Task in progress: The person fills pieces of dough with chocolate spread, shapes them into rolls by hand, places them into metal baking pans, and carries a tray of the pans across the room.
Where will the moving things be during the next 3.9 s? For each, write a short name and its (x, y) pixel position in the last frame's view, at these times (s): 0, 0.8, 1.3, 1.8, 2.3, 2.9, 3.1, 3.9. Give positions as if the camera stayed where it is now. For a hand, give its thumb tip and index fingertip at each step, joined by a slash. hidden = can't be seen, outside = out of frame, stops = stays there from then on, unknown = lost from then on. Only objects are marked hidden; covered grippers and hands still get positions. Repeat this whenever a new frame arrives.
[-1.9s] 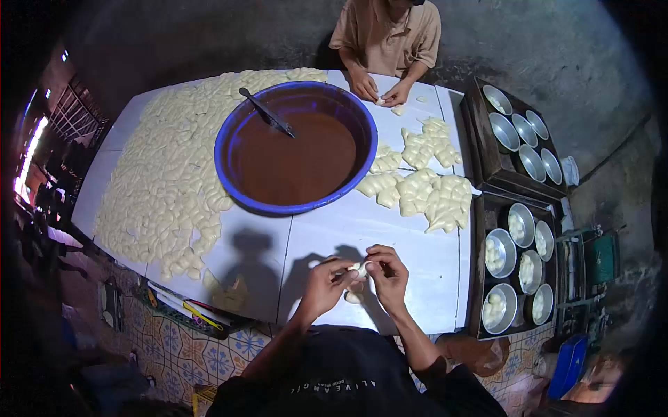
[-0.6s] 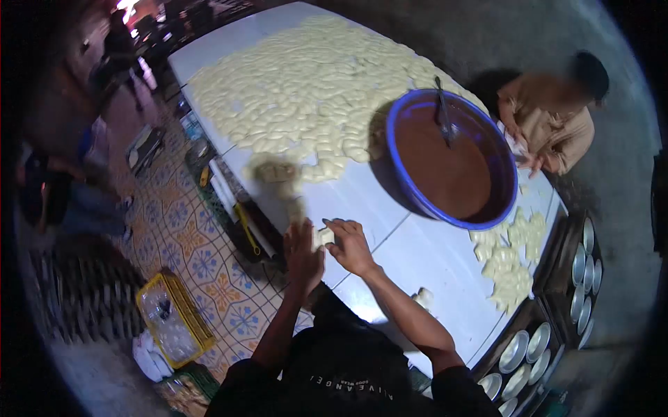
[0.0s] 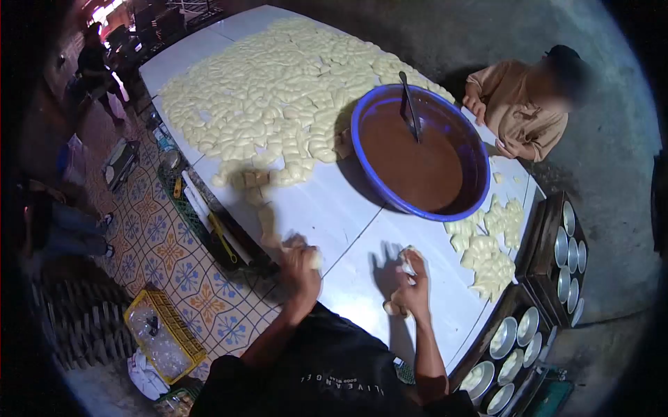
piece of pale dough: (314, 260) (400, 274) (429, 294) (432, 177) (451, 182) (432, 256) (430, 263) (415, 309)
piece of pale dough: (410, 257) (453, 296) stops
piece of pale dough: (406, 267) (416, 254) stops
left hand: (316, 260)/(316, 245) (395, 266)/(399, 242) (420, 288)/(425, 282) (461, 180)/(436, 186) (461, 162)/(448, 182) (439, 215)/(441, 239) (428, 269)/(431, 250) (413, 305)/(423, 288)
right hand: (395, 267)/(404, 249) (423, 286)/(427, 274) (426, 290)/(423, 273) (448, 282)/(450, 253) (448, 261)/(436, 245) (438, 265)/(431, 258) (427, 278)/(432, 266) (414, 309)/(418, 294)

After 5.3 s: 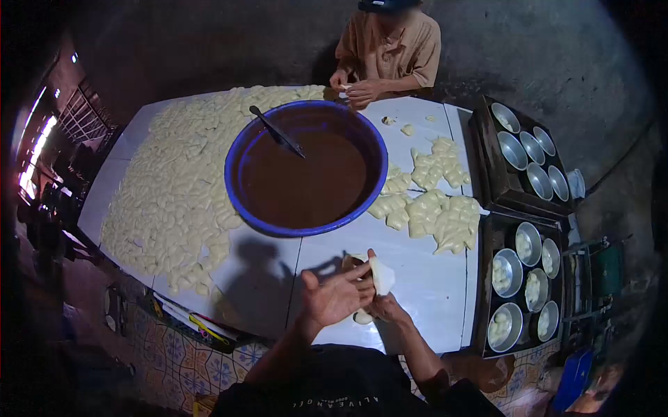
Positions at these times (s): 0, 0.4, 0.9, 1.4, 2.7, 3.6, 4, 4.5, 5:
piece of pale dough: (382, 275) (330, 212) (353, 268) (356, 303) hidden hidden hidden hidden hidden
bunch of filled dough rolls: (363, 314) (363, 314) (363, 314) (363, 314) (388, 298) (545, 174) (540, 183) stops
left hand: (312, 265)/(373, 262) (343, 188)/(330, 204) (349, 273)/(347, 254) (354, 296)/(342, 281) (349, 290)/(354, 283) (422, 304)/(421, 295) (423, 299)/(420, 290) (429, 298)/(430, 289) (495, 305)/(484, 296)
right hand: (378, 297)/(362, 255) (380, 278)/(377, 247) (356, 281)/(355, 268) (357, 295)/(352, 286) (389, 298)/(388, 284) (542, 171)/(544, 166) (564, 192)/(561, 192) (553, 196)/(549, 202) (558, 299)/(555, 304)

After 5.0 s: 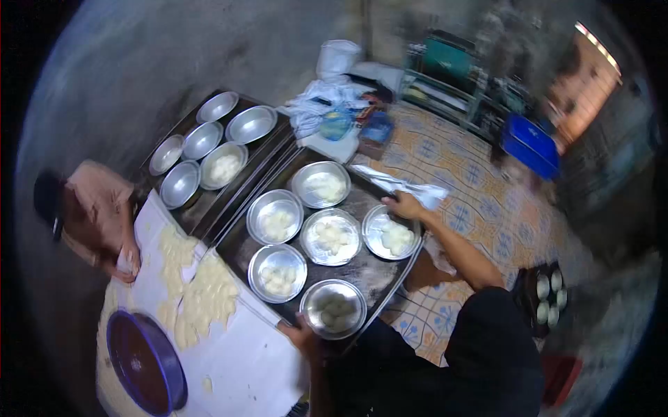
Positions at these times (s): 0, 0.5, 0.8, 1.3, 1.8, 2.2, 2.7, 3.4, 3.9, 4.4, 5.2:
dark baking tray: (318, 248) (393, 307) (480, 336) (548, 314) (555, 301) (556, 302) hidden hidden hidden hidden hidden
round metal pan of rolls: (278, 273) (337, 320) (445, 331) (537, 295) (546, 288) (549, 288) hidden hidden hidden hidden hidden
round metal pan of rolls: (333, 309) (369, 371) (443, 386) (527, 330) (543, 312) (546, 312) hidden hidden hidden hidden hidden
round metal pan of rolls: (276, 217) (363, 262) (485, 294) (558, 286) (562, 283) (563, 282) hidden hidden hidden hidden hidden
round metal pan of rolls: (331, 237) (406, 306) (493, 340) (553, 317) (559, 303) (559, 303) hidden hidden hidden hidden hidden
round metal pan of rolls: (320, 185) (426, 249) (522, 303) (571, 303) (572, 292) (571, 292) hidden hidden hidden hidden hidden
round metal pan of rolls: (391, 231) (459, 321) (514, 366) (558, 343) (562, 321) (562, 322) hidden hidden hidden hidden hidden
piece of pale dough: (207, 384) (207, 384) (207, 384) (207, 384) (207, 384) (207, 384) (207, 384) (207, 384) (224, 393) (222, 387) (222, 387)
piece of pale dough: hidden hidden hidden hidden hidden hidden hidden hidden outside outside (210, 416)
piece of pale dough: hidden hidden hidden hidden hidden hidden hidden hidden hidden (258, 416) (240, 386)
piece of pale dough: hidden hidden hidden hidden hidden hidden hidden hidden hidden (236, 396) (247, 325)
left hand: (296, 315)/(282, 318) (322, 363)/(313, 353) (413, 374)/(409, 365) (520, 313)/(521, 309) (537, 305)/(536, 303) (503, 335)/(501, 333) (435, 381)/(429, 376) outside outside outside/(206, 412) (203, 416)/(201, 413)
right hand: (383, 193)/(392, 194) (459, 293)/(464, 282) (513, 345)/(517, 341) (551, 340)/(553, 344) (553, 327)/(557, 326) (533, 332)/(535, 328) (465, 357)/(461, 353) (267, 415)/(262, 408) (221, 396)/(218, 392) outside/(209, 414) (224, 400)/(219, 394)

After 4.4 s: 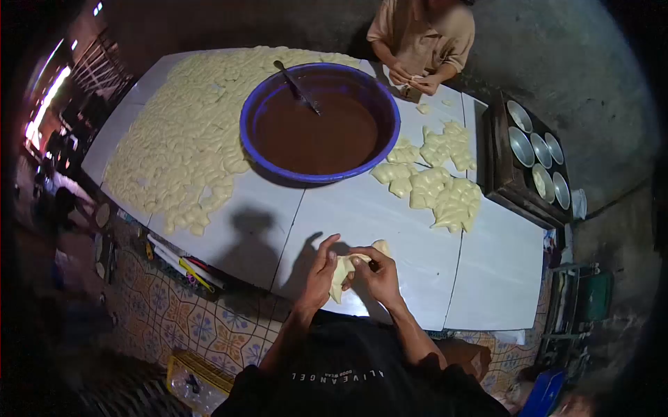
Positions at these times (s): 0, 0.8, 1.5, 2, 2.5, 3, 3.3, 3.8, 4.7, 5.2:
piece of pale dough: (381, 248) (381, 248) (381, 248) (381, 248) (381, 248) (381, 248) (381, 248) (381, 248) (376, 259) (343, 134)
piece of pale dough: (340, 273) (349, 248) (377, 252) (401, 218) (348, 162) (372, 233) (380, 259) (354, 267) (355, 262) (355, 260)
piece of pale dough: (337, 290) (375, 260) (434, 273) stops
piece of pale dough: (357, 259) (453, 251) stops
left hand: (327, 246)/(343, 238) (352, 241)/(360, 239) (374, 253)/(369, 236) (326, 197)/(389, 201) (352, 160)/(345, 144) (376, 243)/(374, 220) (380, 253)/(380, 250) (349, 270)/(344, 254) (371, 256)/(374, 250) (346, 133)/(345, 138)
right hand: (357, 257)/(352, 247) (390, 263)/(391, 252) (383, 250)/(381, 240) (404, 250)/(385, 211) (389, 218)/(384, 203) (382, 245)/(382, 227) (384, 257)/(383, 248) (357, 269)/(353, 252) (382, 244)/(371, 234) (387, 247)/(379, 207)

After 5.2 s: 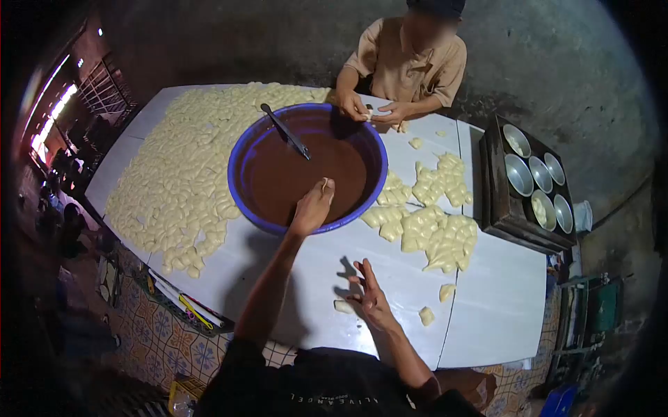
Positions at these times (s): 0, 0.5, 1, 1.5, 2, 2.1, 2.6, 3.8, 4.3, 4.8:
piece of pale dough: (326, 185) (361, 270) (362, 308) (346, 328) (346, 300) stops
piece of pale dough: (426, 316) (426, 316) (426, 316) (426, 316) (426, 316) (426, 316) (373, 305) (363, 264) (362, 306) (348, 325)
left hand: (328, 184)/(330, 188) (324, 231)/(357, 250) (356, 305)/(360, 296) (346, 318)/(342, 304) (337, 297)/(333, 281) (333, 297)/(326, 277) (371, 314)/(373, 298) (332, 230)/(362, 243) (358, 304)/(360, 296) (350, 317)/(346, 299)
right hand: (367, 303)/(364, 258) (367, 270)/(357, 267) (369, 302)/(368, 292) (347, 319)/(342, 302) (365, 299)/(354, 286) (386, 303)/(383, 287) (378, 309)/(380, 296) (374, 276)/(367, 266) (367, 303)/(366, 295) (349, 316)/(343, 303)

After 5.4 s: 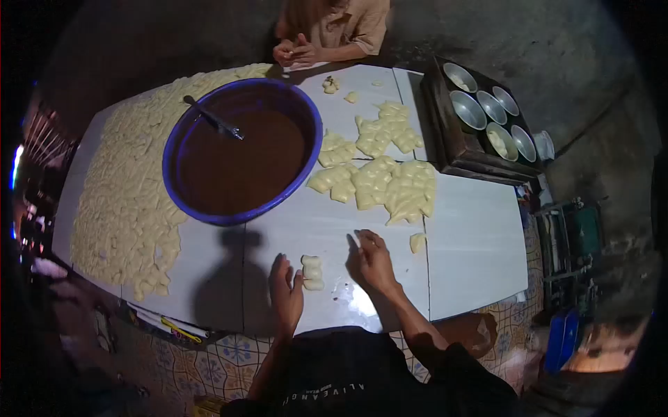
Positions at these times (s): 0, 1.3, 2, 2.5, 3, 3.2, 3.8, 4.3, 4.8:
piece of pale dough: (417, 243) (258, 152) (317, 248) (328, 290) (334, 273) (330, 277) hidden hidden hidden
clump of pale dough pieces: hidden hidden hidden hidden hidden hidden (174, 238) (185, 247) (264, 247)
left hand: (294, 269)/(284, 255) (256, 151)/(269, 159) (309, 250)/(311, 238) (329, 285)/(326, 281) (274, 302)/(266, 289) (216, 305)/(212, 300) (163, 278)/(148, 271) (175, 262)/(155, 254) (193, 269)/(182, 252)
right hand: (365, 250)/(360, 234) (338, 276)/(326, 231) (325, 260)/(321, 249) (328, 291)/(325, 279) (332, 287)/(331, 269) (341, 284)/(343, 263) (181, 242)/(175, 230) (198, 247)/(201, 240) (265, 252)/(269, 243)

